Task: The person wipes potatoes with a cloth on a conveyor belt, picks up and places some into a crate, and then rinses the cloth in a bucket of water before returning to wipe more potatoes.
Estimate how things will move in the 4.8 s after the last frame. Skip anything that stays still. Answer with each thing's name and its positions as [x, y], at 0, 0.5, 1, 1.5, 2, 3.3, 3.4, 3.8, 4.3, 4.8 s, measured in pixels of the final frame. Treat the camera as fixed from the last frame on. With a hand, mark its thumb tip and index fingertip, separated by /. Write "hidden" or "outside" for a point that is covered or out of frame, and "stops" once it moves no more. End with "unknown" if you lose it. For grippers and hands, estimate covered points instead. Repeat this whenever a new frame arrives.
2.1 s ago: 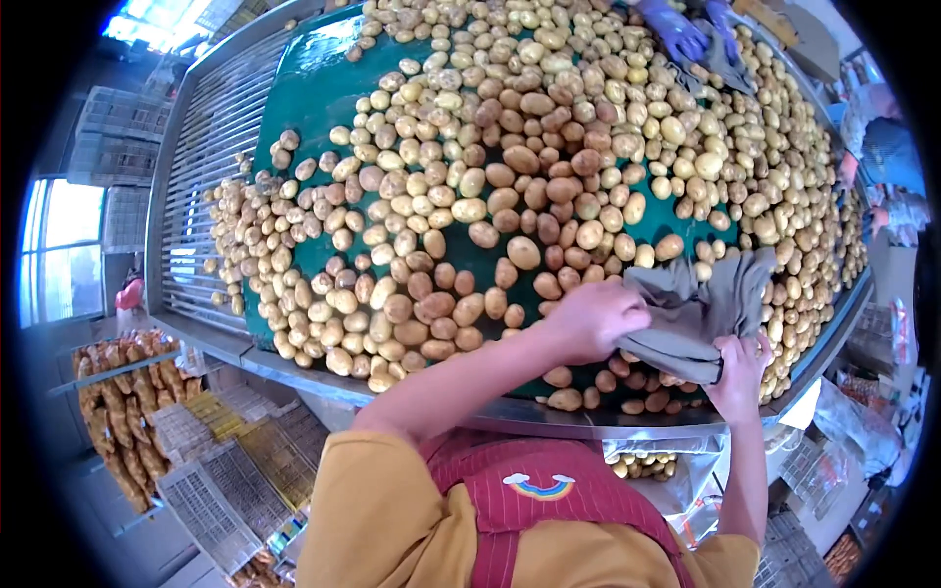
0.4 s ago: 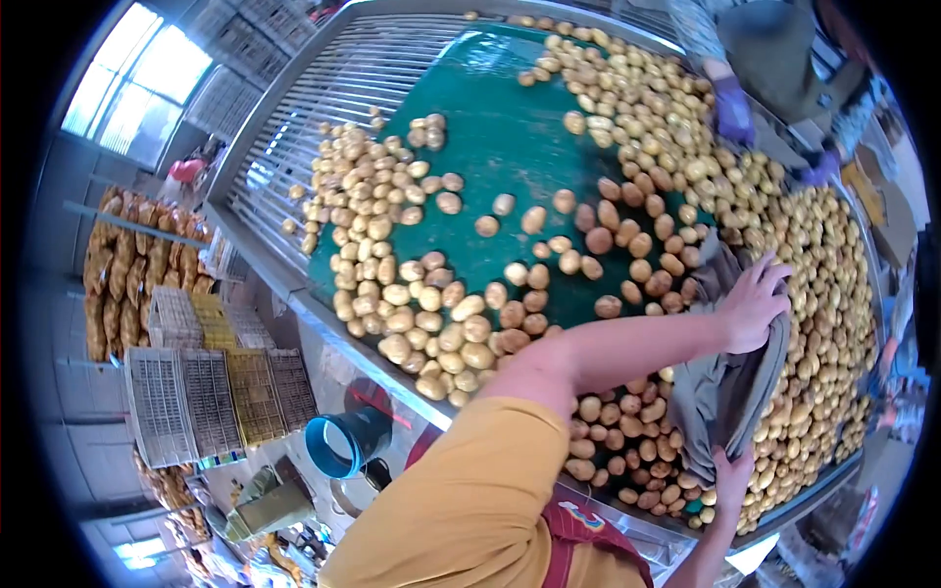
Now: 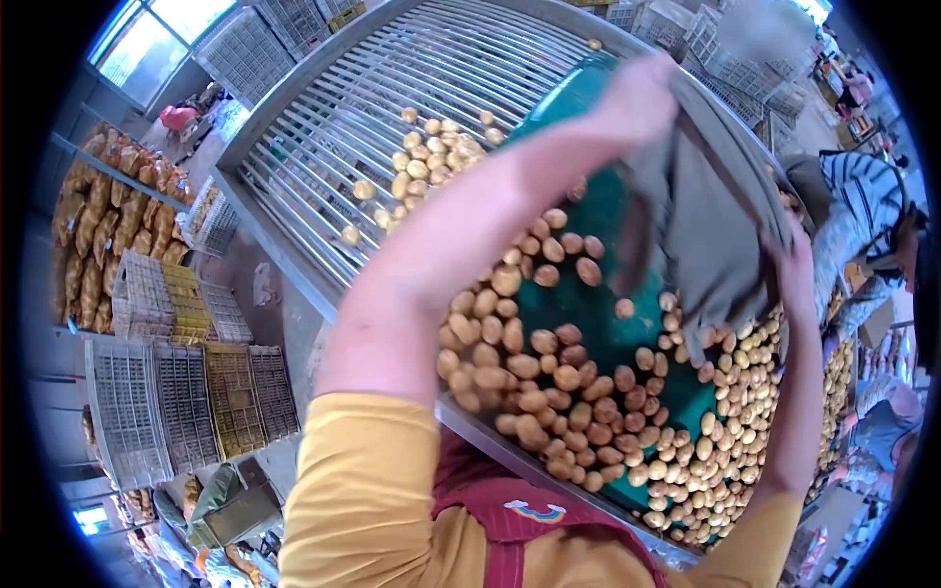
gray cloth: [706, 213] [382, 113] [445, 175] [646, 313] [682, 289] [668, 339] [692, 347] [746, 462] [779, 367] [725, 419]
left hand: [660, 90]/[675, 76] [356, 167]/[366, 141] [446, 257]/[439, 245] [693, 400]/[679, 387] [633, 241]/[649, 233] [628, 442]/[627, 421] [664, 440]/[662, 423] [671, 488]/[700, 473] [749, 389]/[777, 379] [693, 447]/[723, 448]
right hand: [765, 236]/[768, 208] [438, 108]/[431, 102] [498, 196]/[502, 196] [715, 318]/[712, 312] [757, 260]/[752, 242] [681, 375]/[675, 375] [713, 375]/[710, 374] [740, 514]/[747, 500] [750, 419]/[762, 398] [697, 484]/[708, 459]

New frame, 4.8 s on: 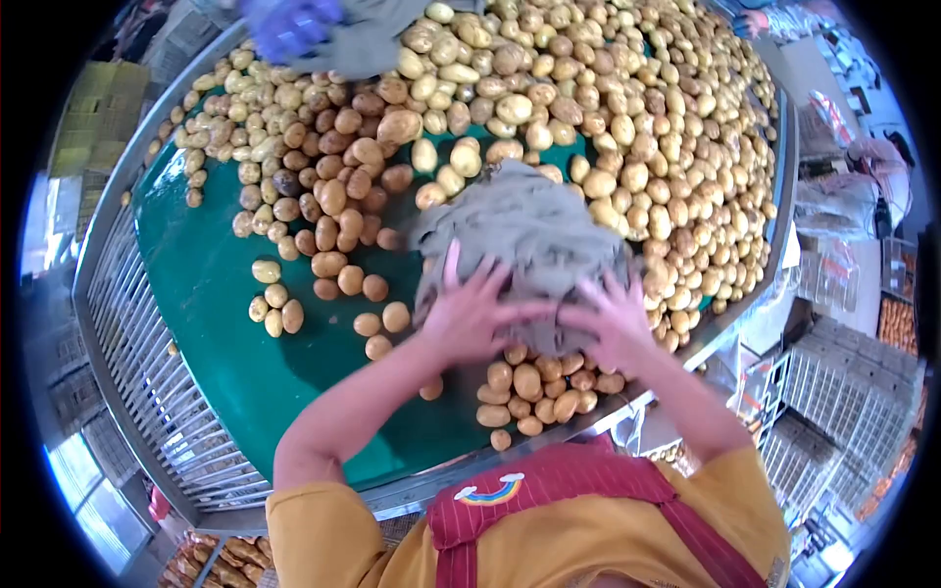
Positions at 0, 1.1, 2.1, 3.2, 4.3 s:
gray cloth: [522, 250] hidden [560, 214] [623, 313] [618, 221]
left hand: [514, 332]/[549, 292] [504, 182]/[513, 132] [532, 315]/[533, 270] [620, 379]/[610, 344] [649, 283]/[659, 258]
right hand: [585, 331]/[559, 305] [561, 156]/[527, 120] [632, 261]/[628, 217] [634, 261]/[630, 219] [715, 316]/[724, 287]

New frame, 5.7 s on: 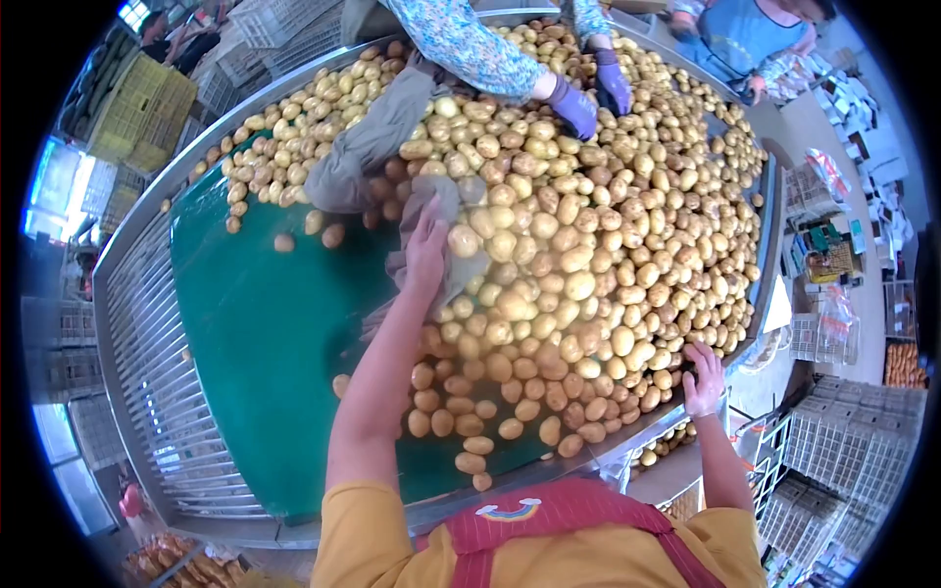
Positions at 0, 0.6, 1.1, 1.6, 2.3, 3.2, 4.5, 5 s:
gray cloth: [434, 250] [529, 141] [544, 238] [566, 189] [505, 392] [391, 365] [548, 433] [561, 386]
brownish potato: hidden hidden hidden hidden [670, 303] [582, 298] [704, 449] hidden
left hand: [442, 223]/[438, 199] [558, 164]/[564, 133] [527, 253]/[532, 233] [576, 234]/[579, 202] [494, 463]/[495, 453] [361, 370]/[345, 360] [536, 420]/[522, 373] [594, 405]/[592, 382]
right hand: [689, 375]/[692, 349] [690, 373]/[690, 351] [688, 376]/[691, 356] [690, 377]/[693, 358] [662, 321]/[676, 299] [588, 322]/[579, 312] [698, 455]/[707, 448] [670, 387]/[689, 360]

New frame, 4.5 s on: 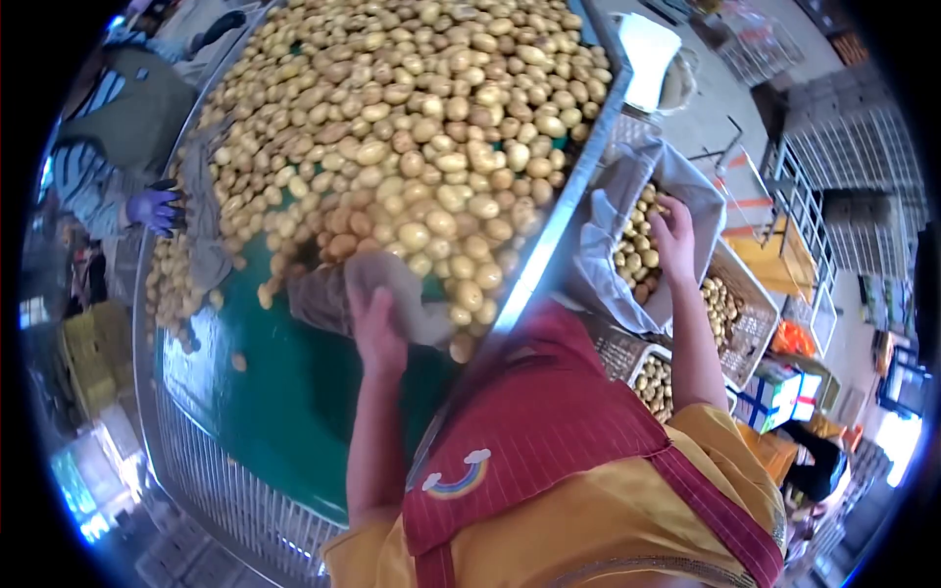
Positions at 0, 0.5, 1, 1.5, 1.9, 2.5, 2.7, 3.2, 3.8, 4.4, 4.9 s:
gray cloth: [368, 298] [401, 253] [351, 139] [268, 297] [299, 234] [345, 211] [342, 211] [357, 226] [365, 257] [365, 257] [392, 325]
small yellow potato: hidden hidden hidden hidden [486, 31] [592, 62] hidden hidden hidden hidden hidden
left hand: [384, 296]/[362, 269] [470, 245]/[455, 228] [361, 121]/[353, 115] [198, 354]/[184, 280] [200, 305]/[183, 295] [304, 237]/[286, 224] [306, 236]/[288, 224] [355, 272]/[332, 264] [426, 336]/[411, 309] [357, 287]/[338, 269] [418, 381]/[423, 368]
right hand: [654, 215]/[659, 201] [532, 170]/[525, 133] [504, 167]/[500, 112] [383, 292]/[347, 278] [486, 47]/[476, 33] [590, 71]/[588, 56] [693, 196]/[694, 182] [522, 162]/[514, 151] [490, 147]/[479, 144] [435, 162]/[434, 162] [389, 202]/[376, 197]

